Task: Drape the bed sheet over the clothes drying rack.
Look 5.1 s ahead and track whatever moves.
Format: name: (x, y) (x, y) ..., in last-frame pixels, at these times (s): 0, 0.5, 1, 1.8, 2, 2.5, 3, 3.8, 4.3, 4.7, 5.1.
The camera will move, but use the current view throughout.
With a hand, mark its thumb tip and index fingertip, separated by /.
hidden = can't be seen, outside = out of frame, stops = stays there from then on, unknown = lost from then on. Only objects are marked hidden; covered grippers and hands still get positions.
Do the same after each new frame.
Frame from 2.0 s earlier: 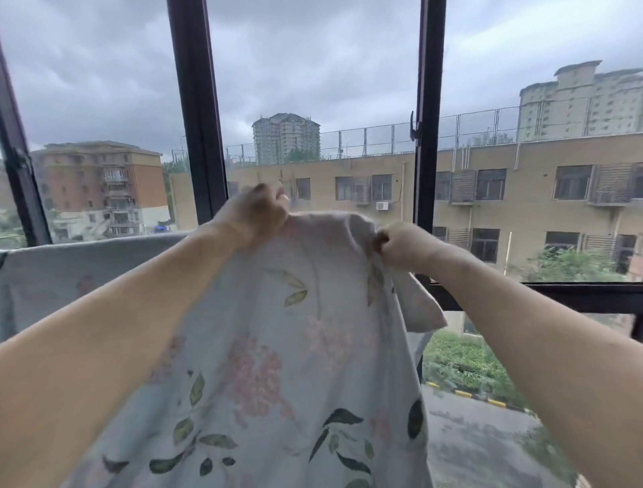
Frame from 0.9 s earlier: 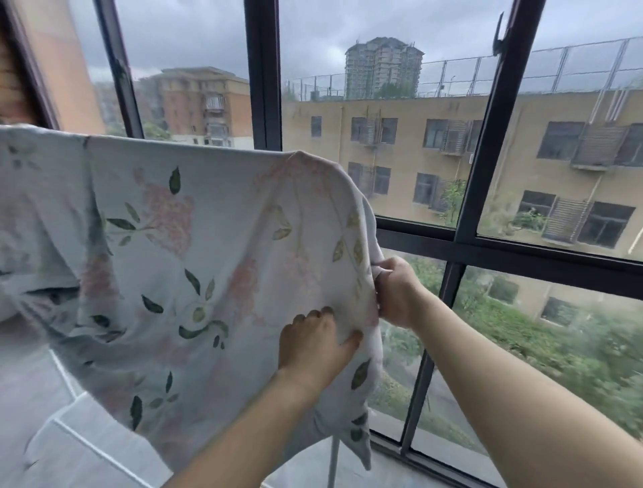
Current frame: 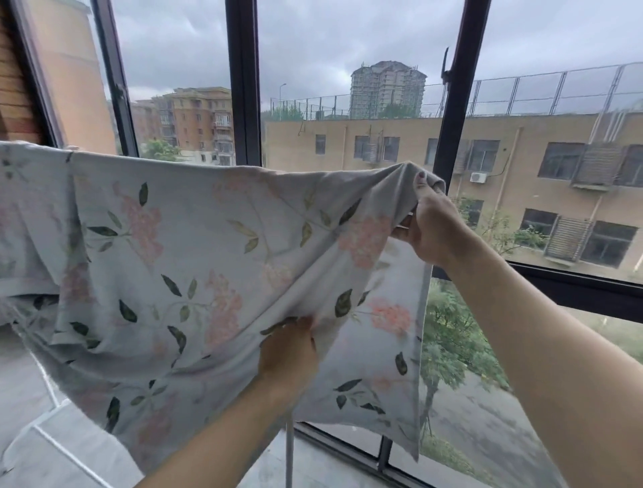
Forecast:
floral bed sheet: (201, 292) (168, 291) (191, 302) (182, 304) (236, 340) (244, 338) (220, 324) (175, 290) (204, 250) (192, 273) (142, 254)
left hand: (308, 328)/(306, 329) (281, 269)/(304, 269) (352, 306)/(316, 273) (343, 284)/(321, 302) (346, 189)/(349, 217) (380, 110)/(391, 147) (302, 229)/(311, 207) (248, 215)/(237, 218) (223, 92)/(210, 82) (278, 158)/(248, 183) (208, 161)/(213, 167)
right hand: (417, 174)/(402, 177) (355, 209)/(327, 229) (400, 164)/(404, 165) (411, 173)/(414, 166) (407, 239)/(407, 182) (368, 237)/(361, 261) (452, 175)/(425, 170) (391, 207)/(378, 200) (424, 232)/(433, 238) (370, 312)/(375, 318) (238, 158)/(248, 168)

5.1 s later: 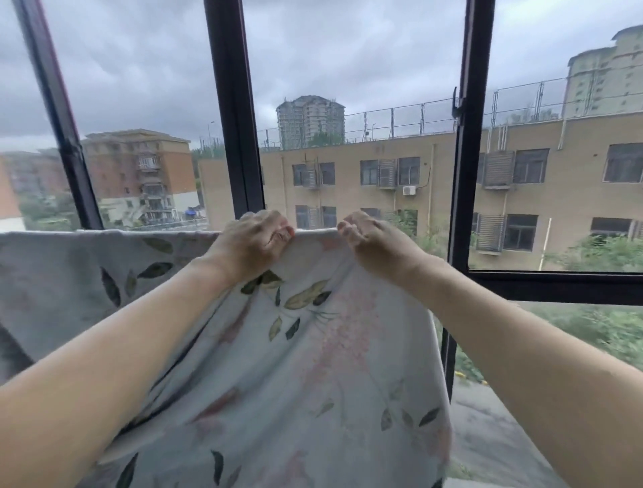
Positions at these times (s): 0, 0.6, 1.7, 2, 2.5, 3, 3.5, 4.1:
floral bed sheet: (231, 357) (172, 360) (165, 329) (150, 328) (126, 323) (135, 308) (132, 320) (83, 315)
left hand: (292, 226)/(285, 231) (189, 286)/(185, 283) (197, 217)/(182, 248) (174, 216)/(183, 234) (127, 236)/(123, 240) (82, 175)/(83, 176) (144, 217)/(149, 238) (54, 236)/(62, 241)
right hand: (344, 220)/(341, 227) (272, 227)/(299, 235) (269, 235)/(300, 244) (199, 215)/(225, 239) (222, 214)/(247, 246) (219, 215)/(241, 244) (198, 219)/(223, 234) (164, 225)/(178, 242)

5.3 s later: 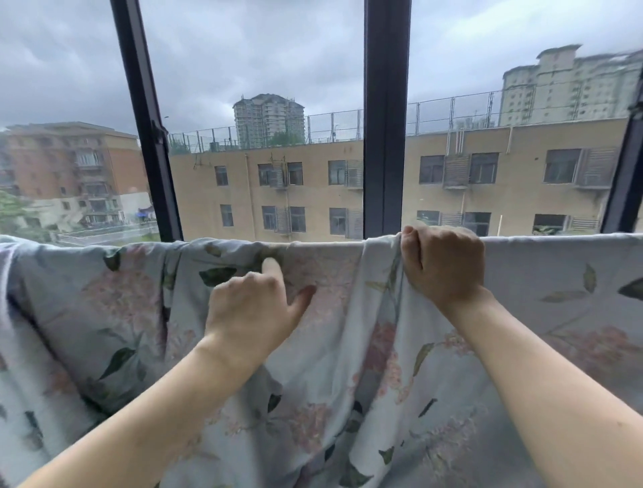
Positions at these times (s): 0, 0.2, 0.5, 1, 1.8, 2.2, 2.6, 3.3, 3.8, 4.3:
floral bed sheet: (332, 362) (332, 374) (362, 378) (349, 371) (305, 363) (226, 366) (188, 371) (47, 360) outside outside
left hand: (312, 283)/(272, 281) (350, 312)/(313, 327) (352, 293)/(344, 277) (307, 255)/(314, 256) (276, 228)/(256, 260) (185, 262)/(178, 238) (144, 314)/(150, 316) outside outside outside
right hand: (414, 224)/(419, 244) (414, 225)/(421, 245) (415, 228)/(421, 246) (413, 225)/(419, 244) (402, 226)/(413, 247) (273, 236)/(293, 260) (179, 224)/(207, 216) outside outside outside

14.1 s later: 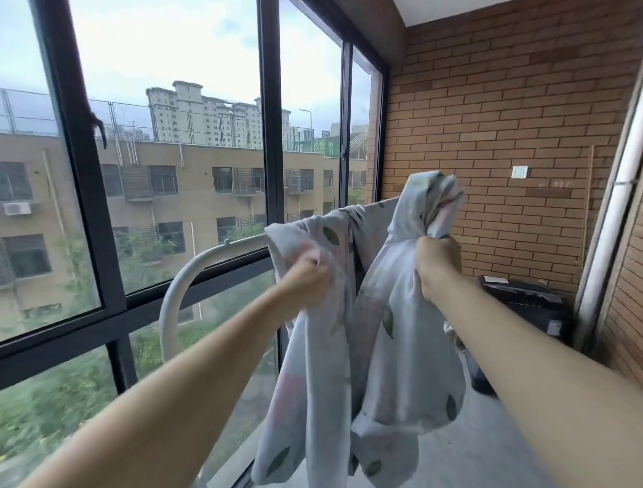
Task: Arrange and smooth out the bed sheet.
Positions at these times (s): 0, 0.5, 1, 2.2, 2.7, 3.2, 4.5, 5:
floral bed sheet: hidden hidden (272, 336) (264, 354) (231, 349) (195, 343) (172, 436) (207, 450)

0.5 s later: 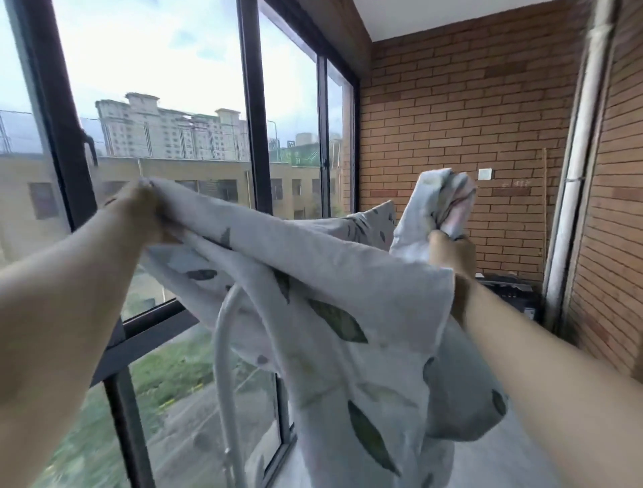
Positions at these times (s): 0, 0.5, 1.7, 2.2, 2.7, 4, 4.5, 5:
floral bed sheet: hidden (319, 353) (328, 373) (298, 371) (264, 369) (246, 474) (276, 483) outside

